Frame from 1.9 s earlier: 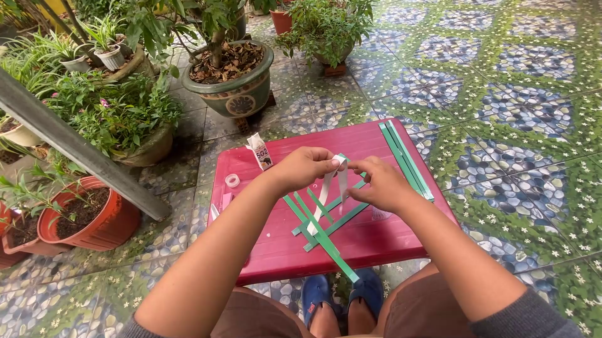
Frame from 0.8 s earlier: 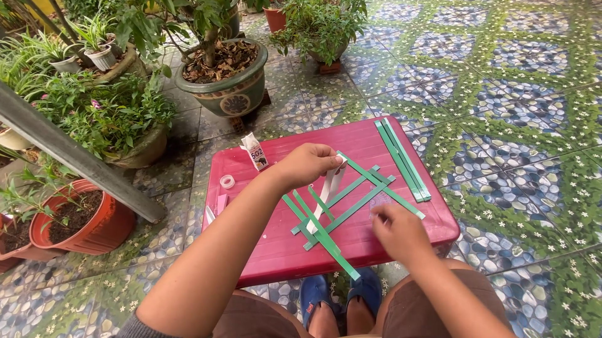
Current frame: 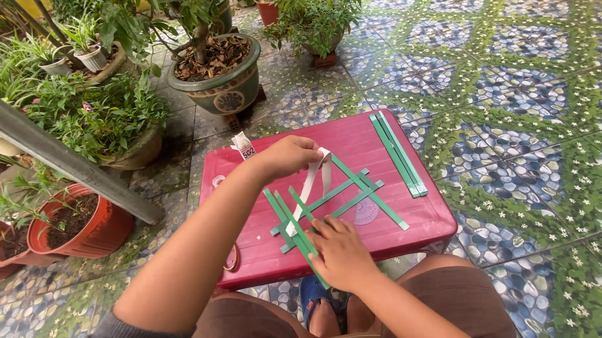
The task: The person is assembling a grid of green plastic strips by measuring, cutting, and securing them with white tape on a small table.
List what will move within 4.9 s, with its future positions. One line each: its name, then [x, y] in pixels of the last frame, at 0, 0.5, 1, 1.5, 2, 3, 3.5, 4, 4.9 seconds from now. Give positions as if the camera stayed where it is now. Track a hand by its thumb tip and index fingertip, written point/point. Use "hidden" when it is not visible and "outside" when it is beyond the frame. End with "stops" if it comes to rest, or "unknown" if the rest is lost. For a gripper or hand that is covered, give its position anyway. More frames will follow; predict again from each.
white ribbon tape: [314, 169] [312, 167] [324, 171] [324, 174] [312, 177] [306, 178] [305, 177] [306, 180] [310, 185]
left hand: [322, 153]/[323, 164] [331, 151]/[328, 164] [348, 152]/[339, 166] [346, 158]/[346, 166] [326, 167]/[324, 174] [318, 172]/[314, 180] [318, 169]/[312, 178] [316, 174]/[313, 182] [317, 179]/[313, 188]
right hand: [309, 254]/[305, 232] [302, 260]/[299, 236] [335, 226]/[328, 219] [361, 179]/[364, 174] [372, 179]/[371, 180] [364, 191]/[365, 190] [361, 193]/[361, 192] [369, 189]/[368, 188] [366, 197]/[360, 192]

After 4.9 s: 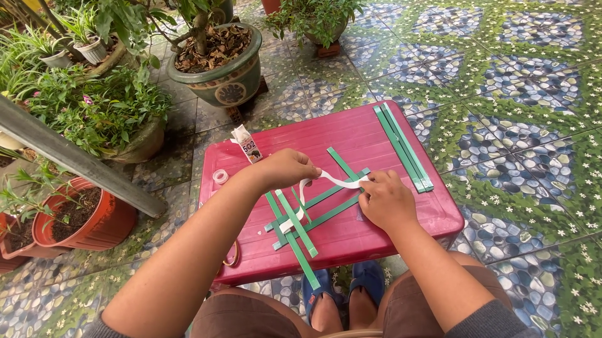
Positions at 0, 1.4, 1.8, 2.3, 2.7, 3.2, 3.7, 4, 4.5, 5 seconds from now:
white ribbon tape: [310, 179] [310, 167] [312, 166] [313, 170] [310, 171] [311, 177] stops
left hand: [317, 173]/[313, 183] [319, 152]/[320, 156] [321, 151]/[322, 154] [320, 159]/[321, 161] [317, 160]/[317, 164] [318, 163]/[318, 169] [315, 167]/[315, 171] [317, 168]/[315, 172] [313, 169]/[311, 172] [311, 171]/[309, 174]

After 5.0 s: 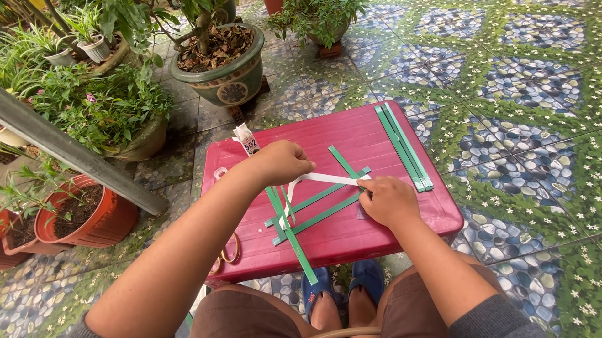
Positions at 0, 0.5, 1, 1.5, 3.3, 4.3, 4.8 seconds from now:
white ribbon tape: [309, 177] [308, 177] [307, 178] [308, 182] [329, 264] [323, 227] [323, 227]
green plastic strip grid: [318, 206] [318, 206] [318, 206] [318, 206] [310, 184] [310, 177] [304, 168]
left hand: [311, 168]/[310, 171] [310, 170]/[308, 172] [307, 171]/[306, 174] [305, 182]/[302, 181] [328, 319]/[328, 298] [315, 221]/[313, 201] [310, 206]/[307, 187]
right hand: [367, 192]/[358, 184] [367, 192]/[358, 183] [366, 192]/[357, 183] [366, 193]/[357, 184] [312, 143]/[310, 132] [362, 174]/[358, 165] [349, 180]/[344, 172]

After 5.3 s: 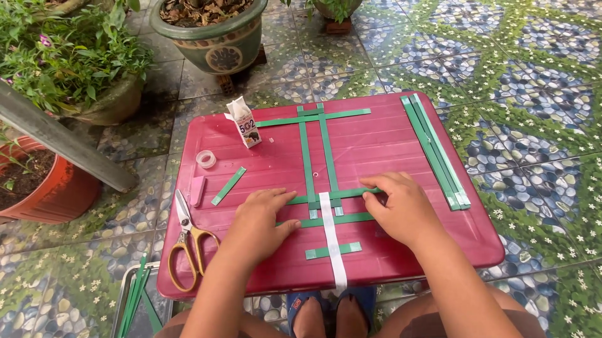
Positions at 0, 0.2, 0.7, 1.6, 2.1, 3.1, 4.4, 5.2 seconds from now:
white ribbon tape: [333, 246] [333, 246] [331, 248] [332, 250] [331, 250] [329, 249] [339, 321] outside
clear plastic protractor: [389, 218] [389, 218] [389, 218] [389, 218] [389, 218] [389, 218] [396, 239] [405, 237]
left hand: [295, 222]/[295, 193] [291, 218]/[293, 191] [299, 221]/[304, 201] [305, 225]/[309, 209] [288, 209]/[286, 188] [353, 304]/[348, 297] outside outside
right hand: [365, 196]/[362, 184] [358, 203]/[352, 189] [330, 219]/[324, 206] [325, 219]/[323, 205] [334, 210]/[329, 194] [388, 195]/[389, 187] [380, 247]/[398, 227] [393, 243]/[407, 235]

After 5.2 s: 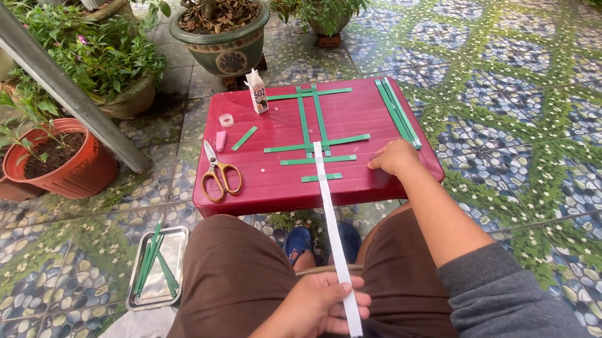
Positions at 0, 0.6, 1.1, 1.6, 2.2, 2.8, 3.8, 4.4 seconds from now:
clear plastic protractor: [375, 160] [368, 293] [366, 283] [366, 292] [362, 295] [361, 297] [356, 287] [356, 288]
left hand: [353, 285]/[362, 284] [354, 292]/[368, 299] [353, 297]/[366, 300] [352, 298]/[362, 299] [350, 293]/[354, 293] [350, 293]/[351, 296] [349, 299]/[355, 297] [338, 248]/[345, 251]
right hand: [368, 166]/[378, 161] [363, 280]/[364, 277] [359, 285]/[359, 276] [358, 290]/[360, 287] [355, 299]/[348, 277] [355, 304]/[346, 265] [354, 283]/[356, 286] [350, 284]/[353, 289]

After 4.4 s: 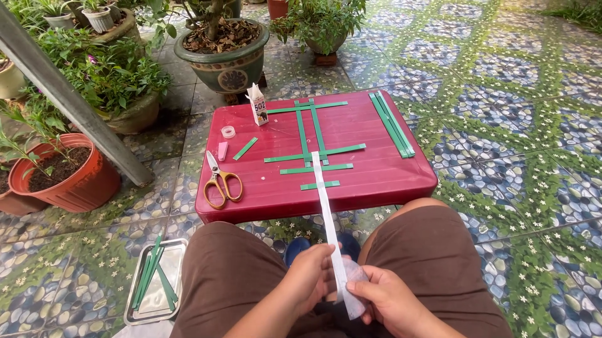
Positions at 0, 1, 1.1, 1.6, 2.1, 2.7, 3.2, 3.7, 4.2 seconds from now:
white ribbon tape: [330, 230] [326, 229] [322, 229] [317, 223] [315, 195] [312, 159] [312, 151] stops
green plastic strip grid: [312, 141] [315, 152] [314, 151] [318, 156] [309, 148] [306, 123] stops
clear plastic protractor: [352, 286] [364, 265] [359, 268] [363, 180] [344, 109] [321, 133] [318, 137] stops
left hand: [333, 247]/[340, 250] [279, 185]/[317, 182] [283, 181]/[316, 183] [318, 202]/[307, 209] [304, 166]/[304, 156] [302, 138]/[302, 130] [308, 145]/[309, 136] [306, 145]/[306, 136] [308, 164]/[305, 140]
right hand: [346, 283]/[349, 288] [362, 275]/[363, 279] [358, 279]/[365, 285] [358, 178]/[360, 184] [339, 106]/[344, 108] [321, 134]/[324, 124] [319, 136]/[320, 126] [321, 140]/[320, 130] [317, 139]/[317, 131]

